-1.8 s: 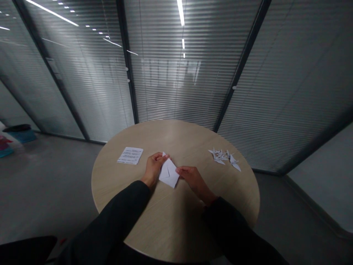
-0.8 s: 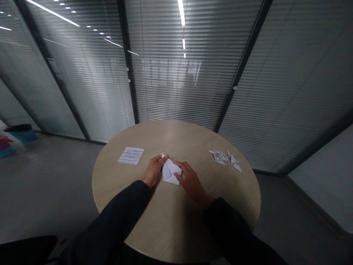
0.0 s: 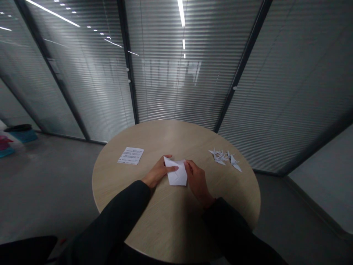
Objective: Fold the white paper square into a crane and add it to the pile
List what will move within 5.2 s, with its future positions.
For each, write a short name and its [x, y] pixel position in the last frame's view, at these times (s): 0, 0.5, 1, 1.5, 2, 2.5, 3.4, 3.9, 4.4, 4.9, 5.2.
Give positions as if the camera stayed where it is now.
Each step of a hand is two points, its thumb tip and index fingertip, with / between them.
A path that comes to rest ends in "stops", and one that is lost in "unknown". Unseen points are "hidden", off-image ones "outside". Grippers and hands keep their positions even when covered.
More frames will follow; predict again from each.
white origami paper square: [177, 174] [178, 169] [177, 168] [179, 169] [179, 170] [174, 162] [178, 165] [179, 165] [179, 166] [179, 168] [179, 169]
left hand: [178, 168]/[173, 157] [173, 168]/[175, 159] [174, 165]/[174, 159] [174, 168]/[173, 157] [174, 167]/[174, 160] [170, 165]/[171, 159] [177, 164]/[177, 158] [178, 165]/[176, 163] stops
right hand: [186, 163]/[181, 165] [190, 159]/[186, 163] [187, 160]/[184, 162] [187, 160]/[185, 165] [186, 161]/[185, 166] [186, 164]/[186, 154] [181, 164]/[183, 165] stops

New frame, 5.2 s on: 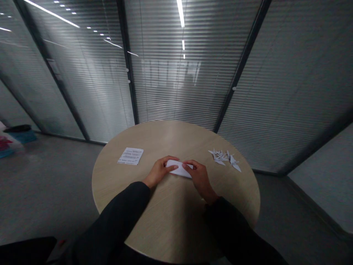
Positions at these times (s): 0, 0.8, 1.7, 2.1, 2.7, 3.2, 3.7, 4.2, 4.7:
left hand: [179, 167]/[179, 161] [180, 171]/[176, 160] [178, 165]/[177, 162] [179, 164]/[178, 163] [181, 170]/[179, 168] [179, 167]/[176, 168] [179, 168]/[175, 170] [178, 169]/[175, 166] [178, 168]/[175, 166]
right hand: [183, 164]/[182, 165] [186, 162]/[185, 162] [185, 162]/[185, 162] [187, 163]/[186, 164] [188, 164]/[187, 166] [179, 170]/[186, 162] [180, 172]/[183, 168] stops

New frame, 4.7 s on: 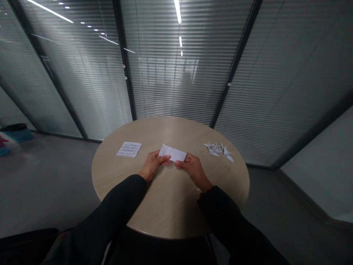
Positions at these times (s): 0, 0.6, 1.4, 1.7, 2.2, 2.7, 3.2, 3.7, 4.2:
white origami paper square: [173, 153] [174, 152] [181, 171] [180, 168] [169, 157] [172, 160] [174, 161] [176, 160] [177, 165]
left hand: [173, 156]/[171, 155] [168, 149]/[170, 153] [180, 163]/[178, 168] [180, 164]/[181, 168] [171, 156]/[171, 160] [172, 160]/[174, 167] [172, 156]/[177, 164] [176, 163]/[177, 166] [177, 166]/[178, 169]
right hand: [175, 162]/[176, 156] [175, 161]/[176, 156] [179, 157]/[178, 159] [181, 155]/[179, 155] [172, 164]/[170, 163] [175, 159]/[175, 160] [177, 158]/[177, 157] [177, 158]/[177, 157] [177, 158]/[176, 160]

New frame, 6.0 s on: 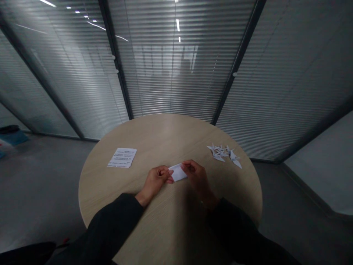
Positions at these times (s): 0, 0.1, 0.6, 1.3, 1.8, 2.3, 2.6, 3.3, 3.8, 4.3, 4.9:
white origami paper square: [178, 172] [178, 171] [177, 169] [173, 170] [176, 171] [175, 174] [175, 177] [170, 172] [173, 170] [173, 176] [169, 171]
left hand: [177, 170]/[172, 175] [176, 169]/[173, 175] [175, 169]/[173, 177] [169, 169]/[167, 176] [172, 170]/[170, 178] [171, 165]/[170, 171] [173, 168]/[172, 173] [168, 165]/[168, 170] [170, 164]/[172, 168] [172, 169]/[176, 169] [169, 166]/[170, 173]
right hand: [182, 164]/[182, 166] [182, 163]/[182, 165] [182, 163]/[182, 165] [179, 165]/[180, 166] [181, 165]/[180, 166] [180, 166]/[180, 168] [177, 168]/[177, 170] [177, 168]/[174, 172] [177, 172]/[173, 173] [177, 169]/[177, 171] [176, 169]/[175, 169]

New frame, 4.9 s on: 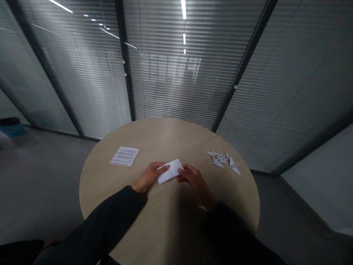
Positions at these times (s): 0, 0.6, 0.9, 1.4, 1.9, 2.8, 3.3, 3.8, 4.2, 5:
white origami paper square: [170, 171] [173, 169] [176, 168] [172, 171] [173, 172] [170, 179] [169, 179] [172, 178] [172, 191] [169, 179]
left hand: [172, 166]/[172, 173] [174, 171]/[174, 162] [180, 177]/[182, 168] [168, 164]/[172, 169] [171, 169]/[173, 165] [171, 166]/[170, 174] [173, 165]/[172, 169] [173, 165]/[173, 165] [176, 176]/[176, 178] [173, 171]/[171, 171]
right hand: [178, 169]/[176, 170] [178, 170]/[179, 176] [177, 171]/[174, 172] [183, 167]/[184, 172] [184, 166]/[184, 165] [178, 171]/[175, 170] [177, 171]/[175, 169] [177, 170]/[175, 167] [180, 167]/[176, 167] [183, 165]/[183, 168]

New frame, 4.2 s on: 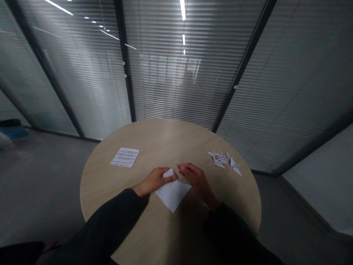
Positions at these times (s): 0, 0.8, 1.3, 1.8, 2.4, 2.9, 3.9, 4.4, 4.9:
white origami paper square: [173, 192] [170, 180] [169, 184] [167, 182] [169, 171] [170, 169] [171, 171] [172, 174] [172, 176]
left hand: [177, 177]/[177, 179] [173, 172]/[172, 172] [174, 174]/[173, 176] [171, 170]/[170, 173] [169, 166]/[170, 163] [168, 164]/[167, 162] [167, 163]/[170, 166] [172, 172]/[173, 169] [172, 165]/[169, 174]
right hand: [181, 168]/[177, 168] [184, 166]/[184, 169] [179, 171]/[177, 171] [180, 179]/[173, 172] [179, 173]/[178, 169] [179, 172]/[178, 168] [180, 171]/[179, 166] [180, 172]/[178, 167] [179, 174]/[177, 169]

